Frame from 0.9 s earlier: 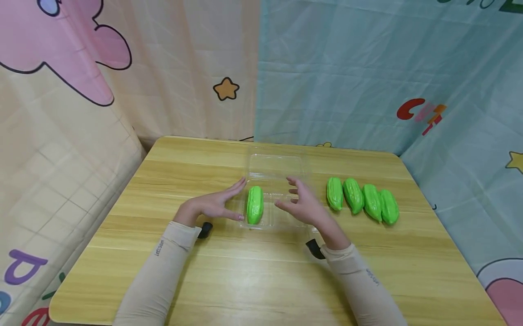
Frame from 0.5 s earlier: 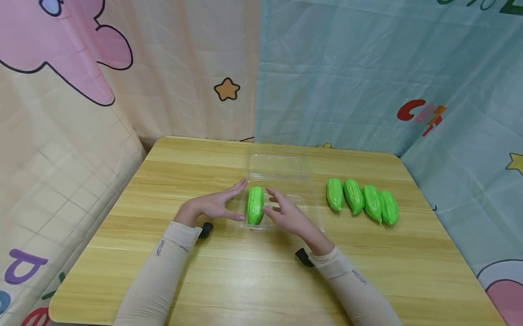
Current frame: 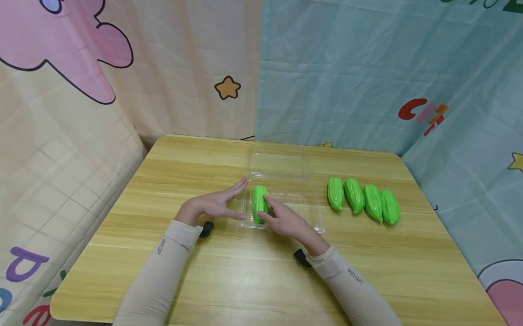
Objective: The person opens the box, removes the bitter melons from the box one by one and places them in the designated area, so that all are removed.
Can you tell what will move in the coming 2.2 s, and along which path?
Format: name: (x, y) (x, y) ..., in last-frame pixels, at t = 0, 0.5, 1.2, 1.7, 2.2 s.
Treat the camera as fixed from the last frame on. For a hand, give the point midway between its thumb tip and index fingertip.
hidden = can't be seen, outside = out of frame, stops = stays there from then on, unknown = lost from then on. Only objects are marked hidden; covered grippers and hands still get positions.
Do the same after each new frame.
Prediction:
green bitter melon: (260, 205) (263, 204) (267, 193) (273, 184) (311, 166)
right hand: (258, 204) (263, 205) (268, 195) (276, 186) (311, 168)

